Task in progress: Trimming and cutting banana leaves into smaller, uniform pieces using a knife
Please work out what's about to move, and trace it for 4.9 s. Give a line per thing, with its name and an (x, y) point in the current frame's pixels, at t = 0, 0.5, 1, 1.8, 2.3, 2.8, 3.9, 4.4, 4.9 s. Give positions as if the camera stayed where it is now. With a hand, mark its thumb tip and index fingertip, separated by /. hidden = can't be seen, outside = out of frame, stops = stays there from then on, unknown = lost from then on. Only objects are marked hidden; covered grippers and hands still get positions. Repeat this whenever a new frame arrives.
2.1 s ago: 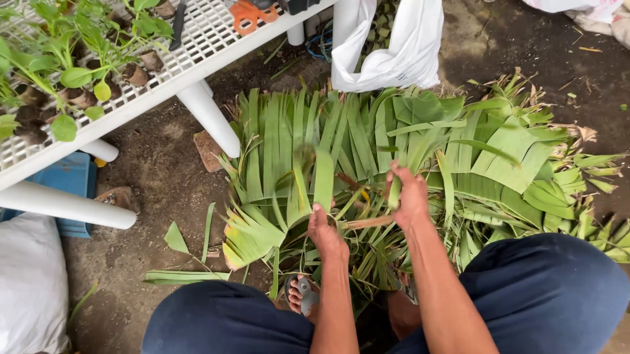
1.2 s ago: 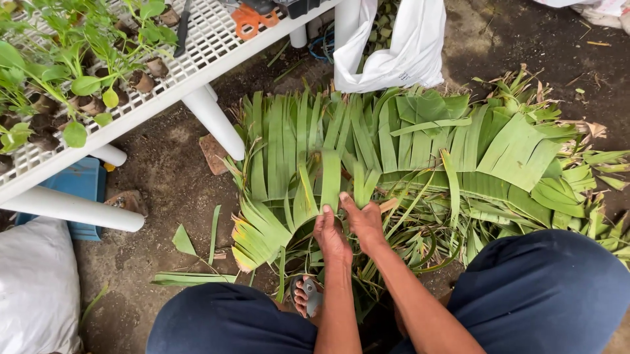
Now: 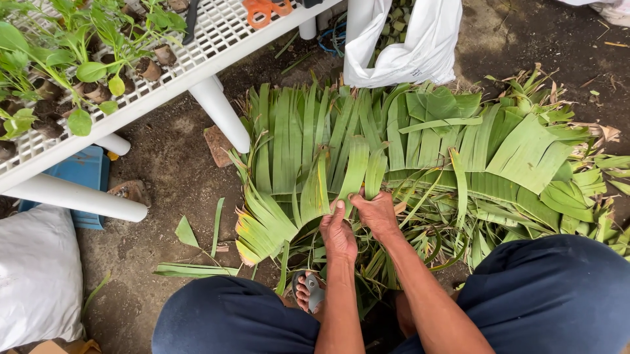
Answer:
bunch of banana leaf strips: (375, 173) (431, 144) (376, 180) (417, 157) (496, 164) (379, 179) (402, 179) (382, 183) (389, 169)
left hand: (341, 204)/(341, 200) (331, 207)/(332, 201) (336, 205)/(338, 208) (344, 201)/(343, 215) (335, 202)/(333, 203) (320, 200)/(340, 217) (333, 205)/(333, 201) (325, 207)/(324, 204) (331, 197)/(334, 208)
right hand: (353, 201)/(356, 204) (415, 145)/(424, 141) (346, 186)/(352, 203) (394, 169)/(397, 169) (500, 156)/(479, 166) (352, 193)/(357, 196) (386, 174)/(379, 182) (366, 190)/(354, 200) (357, 188)/(362, 187)

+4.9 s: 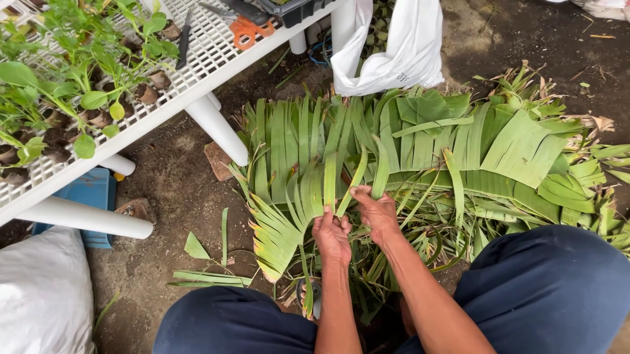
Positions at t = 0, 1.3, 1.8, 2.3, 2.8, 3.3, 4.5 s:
bunch of banana leaf strips: (380, 172) (408, 170) (365, 169) (428, 165) (373, 174) (363, 172) (370, 173)
left hand: (325, 203)/(330, 213) (327, 203)/(336, 210) (331, 201)/(339, 203) (322, 206)/(331, 203) (340, 206)/(346, 202) (320, 209)/(337, 209) (330, 203)/(342, 213)
right hand: (350, 192)/(356, 191) (396, 169)/(389, 174) (346, 191)/(352, 197) (410, 158)/(413, 163) (361, 198)/(357, 191) (337, 196)/(347, 198) (349, 198)/(352, 196)

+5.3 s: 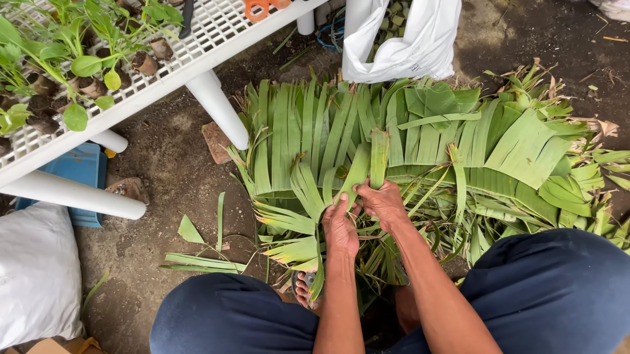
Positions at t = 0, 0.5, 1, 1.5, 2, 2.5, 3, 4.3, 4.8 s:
split banana leaf section: (313, 205) (314, 204) (305, 209) (313, 210) (306, 209) (311, 203) (318, 195) (331, 177) (317, 165)
bunch of banana leaf strips: (379, 159) (378, 159) (426, 139) (372, 168) (444, 155) (383, 164) (410, 163) (381, 161) (444, 152)
left hand: (346, 195)/(345, 199) (345, 193)/(344, 195) (335, 196)/(340, 195) (336, 191)/(341, 195) (329, 194)/(334, 210) (333, 196)/(343, 205) (347, 198)/(349, 212) (341, 196)/(350, 204) (344, 200)/(356, 200)
right hand: (355, 191)/(360, 189) (357, 192)/(361, 193) (418, 143)/(420, 145) (349, 189)/(355, 193) (405, 156)/(411, 160) (356, 178)/(362, 182) (386, 175)/(385, 168) (355, 185)/(362, 193) (427, 150)/(425, 153)

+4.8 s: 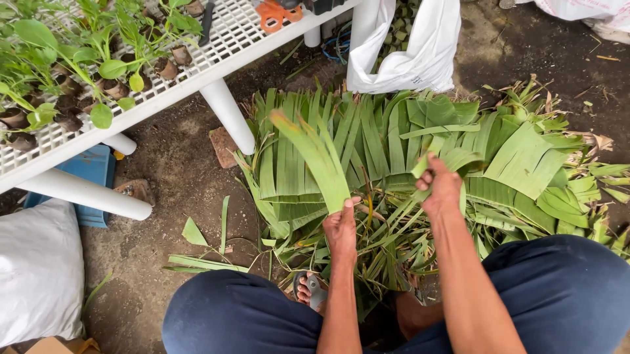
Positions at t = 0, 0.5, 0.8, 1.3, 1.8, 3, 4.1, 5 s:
split banana leaf section: (323, 169) (350, 170) (324, 175) (327, 163) (356, 163) (341, 172) (337, 182) (348, 173)
bunch of banana leaf strips: (445, 159) (399, 163) (403, 186) (402, 156) (391, 156) (384, 160) (375, 177) (399, 168)
left hand: (349, 203)/(360, 204) (360, 207)/(372, 209) (341, 198)/(353, 195) (347, 197)/(358, 197) (348, 196)/(354, 200) (338, 198)/(341, 198) (335, 203)/(337, 203) (350, 201)/(350, 199)
right hand: (429, 157)/(427, 160) (378, 185)/(375, 178) (412, 168)/(390, 183) (371, 175)/(368, 191) (365, 194)/(367, 188) (360, 196)/(362, 188) (350, 193)/(354, 195) (380, 181)/(372, 182)

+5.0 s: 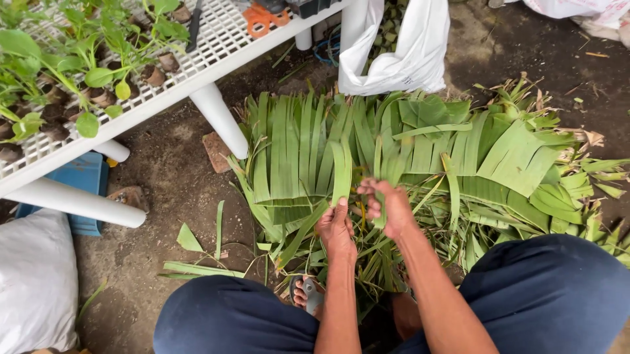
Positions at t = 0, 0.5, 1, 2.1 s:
split banana leaf section: (341, 175) (338, 175) (323, 171) (337, 167)
bunch of banana leaf strips: (390, 169) (376, 168) (472, 168) (372, 172)
left hand: (343, 202)/(343, 201) (340, 200)/(343, 202) (324, 198)/(334, 204) (325, 204)/(334, 203)
right hand: (372, 182)/(364, 184) (351, 199)/(353, 198) (411, 179)/(419, 193) (354, 204)/(358, 208)

